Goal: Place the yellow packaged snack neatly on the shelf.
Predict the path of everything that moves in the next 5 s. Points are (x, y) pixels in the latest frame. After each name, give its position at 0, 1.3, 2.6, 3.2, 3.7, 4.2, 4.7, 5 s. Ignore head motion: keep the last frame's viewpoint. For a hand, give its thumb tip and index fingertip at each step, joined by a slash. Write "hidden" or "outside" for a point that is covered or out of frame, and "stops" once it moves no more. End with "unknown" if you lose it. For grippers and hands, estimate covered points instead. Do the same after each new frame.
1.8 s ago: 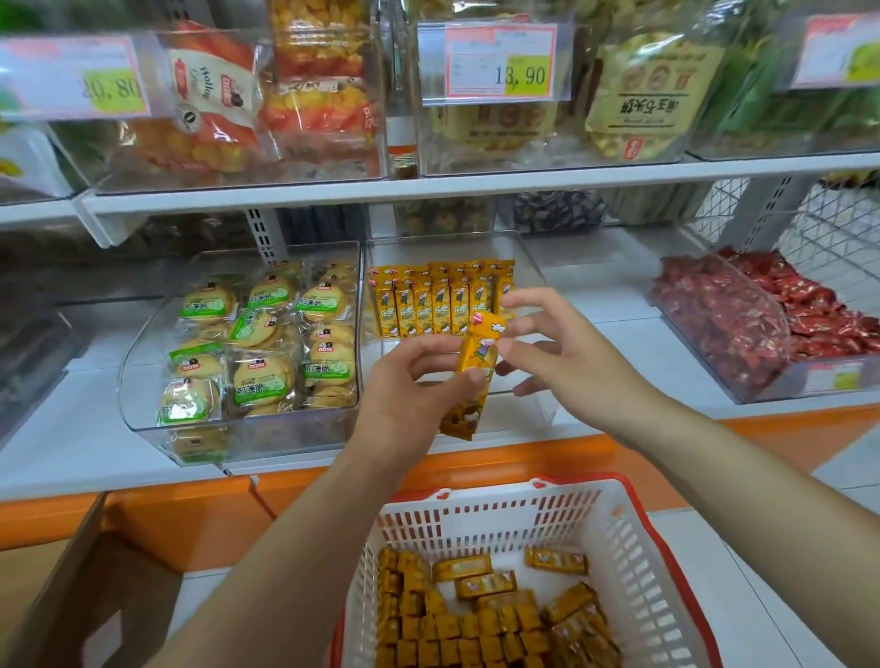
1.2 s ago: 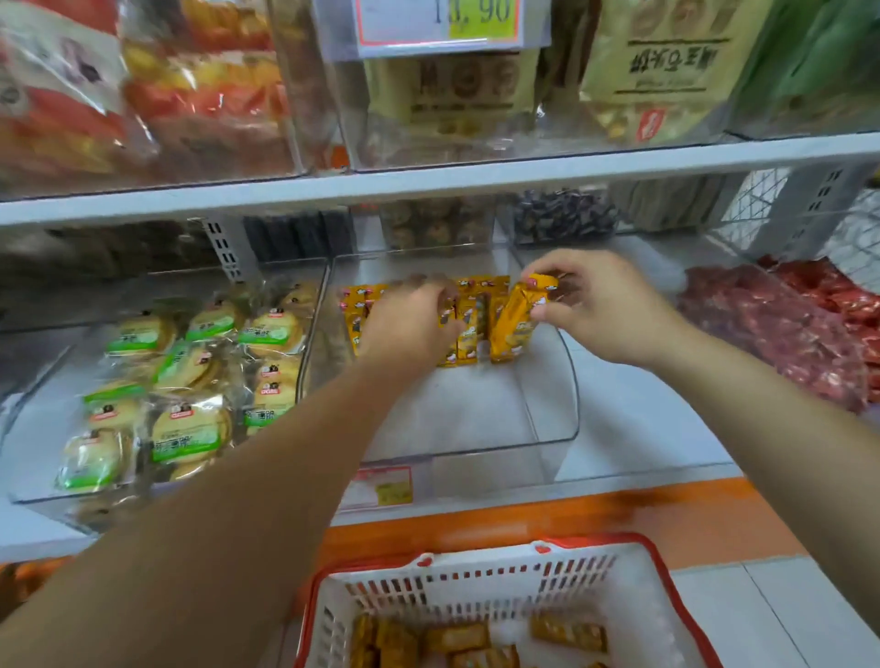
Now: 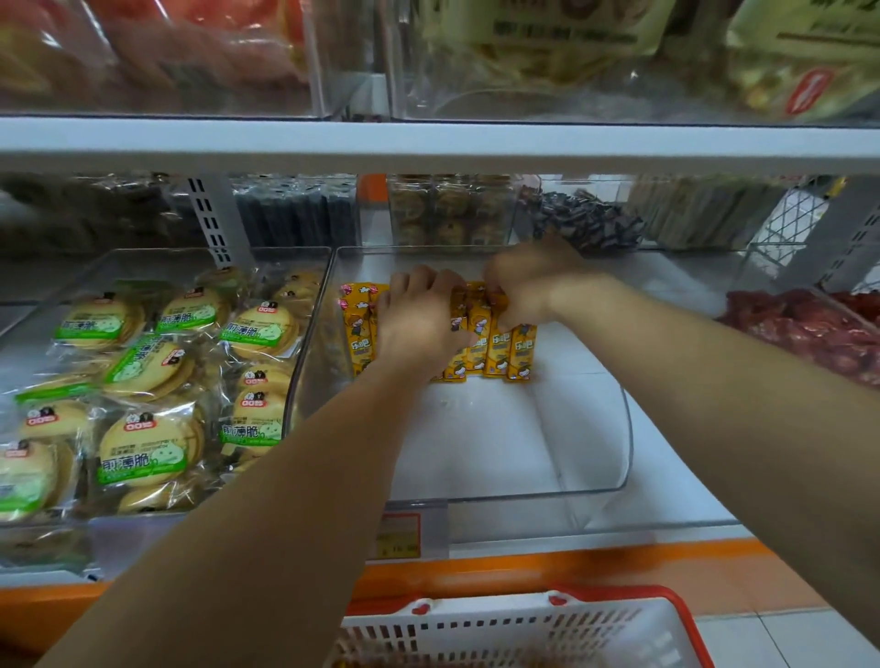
yellow snack packet: hidden hidden hidden outside outside (680, 643) (390, 379) (362, 352)
yellow snack packet: outside outside outside outside outside outside (179, 484) (155, 466)
yellow snack packet: outside outside outside outside outside (451, 662) (126, 473) (109, 458)
yellow snack packet: outside outside outside outside outside (371, 651) (47, 463) (29, 448)
left hand: (472, 338)/(455, 284) outside outside/(492, 652) outside outside outside/(495, 627) (204, 467)/(144, 440) (174, 454)/(126, 421)
right hand: (496, 324)/(503, 302) outside outside outside outside/(575, 626) (616, 630)/(599, 615) (368, 347)/(394, 334) (356, 345)/(369, 314)

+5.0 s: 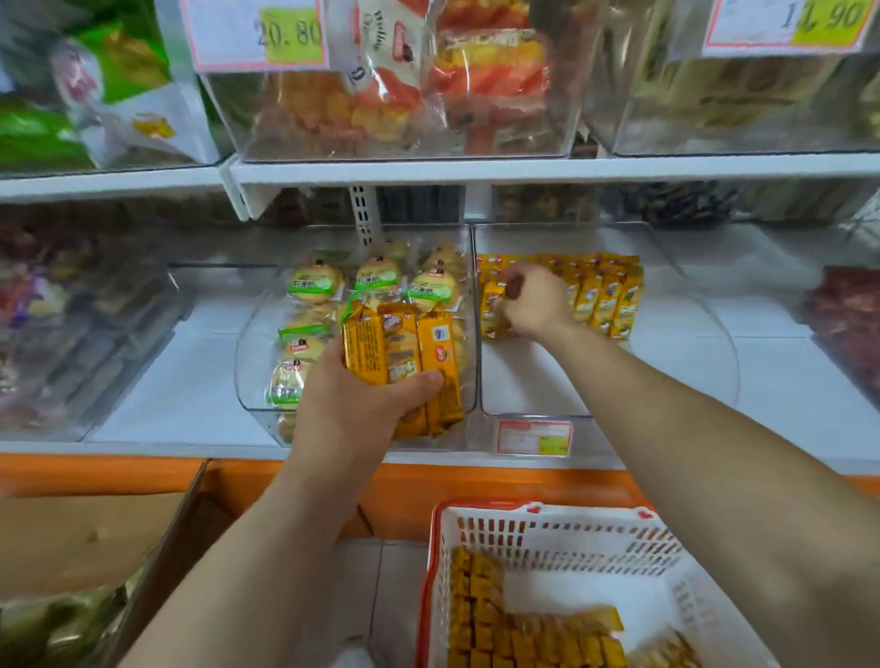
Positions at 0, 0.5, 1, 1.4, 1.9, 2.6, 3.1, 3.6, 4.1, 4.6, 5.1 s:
yellow snack packet: (441, 369) (454, 368) (609, 419) (617, 413) (559, 313) (509, 320) stops
yellow snack packet: (403, 365) (418, 367) (558, 407) (559, 413) (462, 374) (453, 378) (462, 377) (585, 413) (579, 396) (560, 326) (532, 317)
yellow snack packet: (364, 355) (381, 357) (516, 389) (521, 395) (425, 362) (418, 368) (427, 369) (541, 411) (510, 377) (476, 364) (481, 374)
left hand: (439, 365)/(404, 344) (454, 366)/(416, 345) (608, 419)/(573, 383) (617, 438)/(569, 398) (498, 380)/(469, 365) (482, 383)/(453, 366) (493, 382)/(466, 367) (594, 419)/(580, 392) (544, 367)/(542, 361) (502, 360)/(492, 350) (504, 377)/(493, 366)
right hand: (491, 304)/(499, 279) (517, 297)/(530, 285) (606, 393)/(604, 326) (637, 384)/(622, 331) (557, 309)/(567, 279) (512, 329)/(525, 300) (518, 327)/(536, 292) (585, 363)/(575, 309) (591, 402)/(604, 395) (557, 330)/(570, 287) (537, 314)/(540, 279)

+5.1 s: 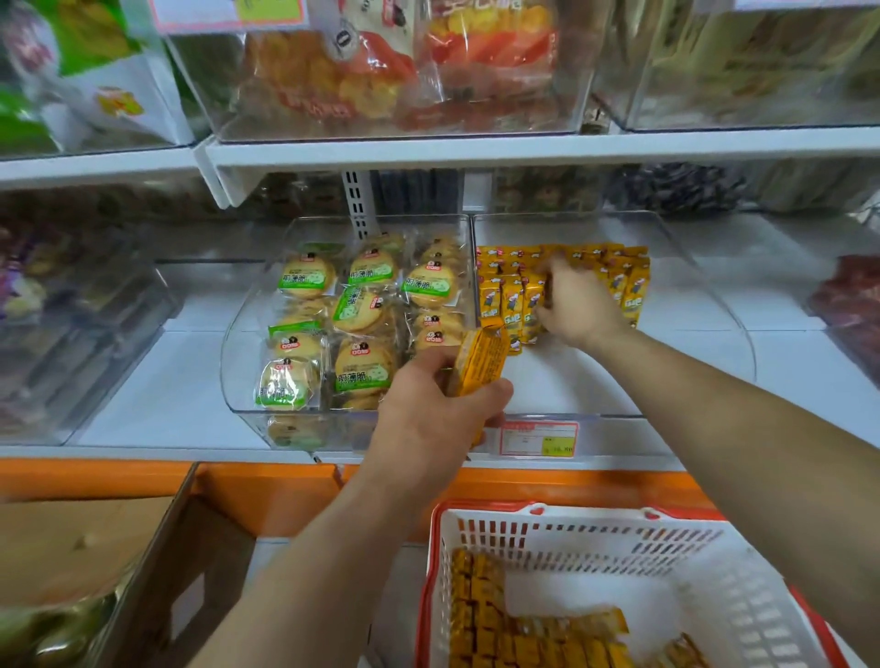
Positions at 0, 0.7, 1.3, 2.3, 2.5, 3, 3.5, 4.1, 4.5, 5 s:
yellow snack packet: (480, 372) (633, 423) (642, 401) (560, 306) (554, 307) stops
left hand: (505, 375)/(493, 363) (677, 460)/(646, 422) (641, 424)/(622, 401) (518, 413)/(473, 368) (521, 412)/(472, 365) (541, 381)/(501, 333) (624, 664)/(599, 629) (633, 636)/(579, 601) (636, 648)/(597, 606) (626, 626)/(602, 600)
right hand: (538, 308)/(541, 272) (635, 397)/(630, 397) (704, 403)/(695, 347) (565, 308)/(562, 277) (555, 305)/(564, 269) (615, 329)/(630, 310) (690, 642)/(693, 633) outside/(650, 631) outside outside

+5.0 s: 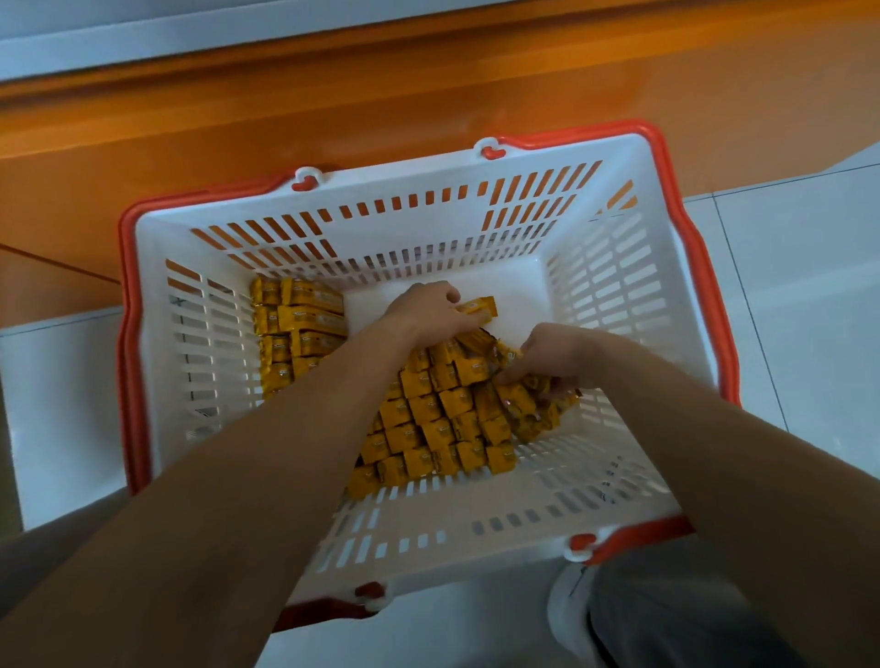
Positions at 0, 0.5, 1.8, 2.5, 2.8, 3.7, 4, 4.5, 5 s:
yellow snack packet: hidden (527, 314) hidden outside outside outside stops
yellow snack packet: (514, 395) (518, 338) hidden hidden hidden hidden hidden hidden outside
yellow snack packet: (473, 310) (453, 266) hidden hidden hidden hidden hidden hidden hidden
left hand: (479, 314)/(460, 295) (473, 270)/(444, 267) unknown
right hand: (496, 379)/(521, 376) (510, 328)/(509, 329) unknown

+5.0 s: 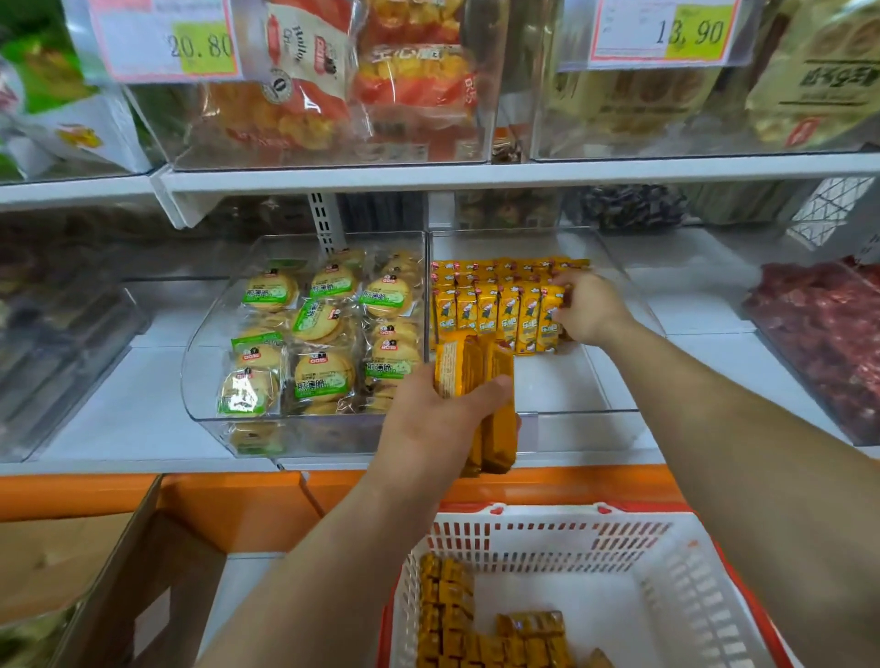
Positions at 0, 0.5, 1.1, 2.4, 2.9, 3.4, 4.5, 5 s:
yellow snack packet: (498, 404) (512, 412) (634, 435) (638, 438) (590, 312) (569, 318) (622, 329) (622, 329)
yellow snack packet: (458, 381) (473, 389) (562, 466) (534, 428) (482, 380) (484, 396) (657, 413) (631, 409)
left hand: (503, 372)/(492, 365) (516, 380)/(508, 379) (624, 453)/(619, 439) (604, 433)/(577, 411) (512, 361)/(496, 343) (500, 352)/(489, 348) (626, 395)/(622, 373) (596, 421)/(580, 396)
right hand: (559, 313)/(554, 283) (562, 334)/(571, 305) (650, 410)/(629, 385) (660, 407)/(634, 361) (597, 307)/(583, 278) (572, 306)/(564, 283) (651, 457)/(678, 413) (665, 398)/(683, 374)

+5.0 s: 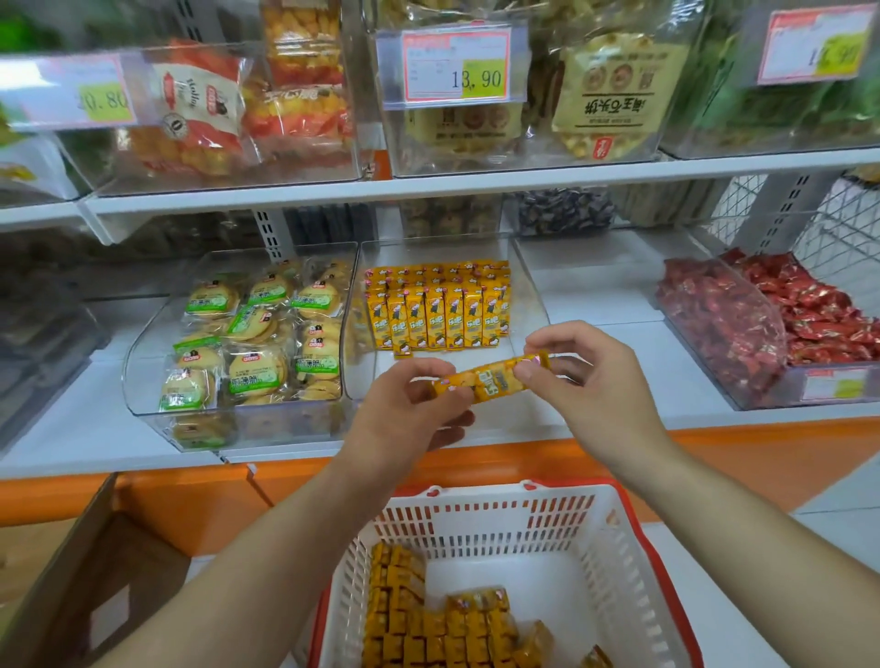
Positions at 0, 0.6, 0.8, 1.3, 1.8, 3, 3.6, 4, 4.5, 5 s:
yellow snack packet: (491, 379) (503, 293) (504, 295) (504, 312) (503, 307) hidden hidden hidden hidden hidden
bunch of yellow snack packets: hidden hidden hidden hidden hidden (491, 609) (494, 609) (502, 601) (508, 596) (506, 577)
left hand: (465, 391)/(456, 371) (499, 296)/(499, 266) (507, 292)/(509, 263) (509, 309)/(496, 277) (506, 331)/(501, 273) (484, 620)/(467, 598) (497, 604)/(482, 600) (488, 592)/(476, 571) (516, 583)/(493, 579) (508, 561)/(494, 559)
right hand: (516, 367)/(525, 346) (506, 377)/(533, 322) (508, 378)/(537, 321) (505, 377)/(536, 322) (506, 377)/(538, 321) (519, 649)/(528, 619) (508, 603)/(502, 597) (508, 601)/(521, 609) (502, 582)/(508, 584) (504, 562)/(503, 567)

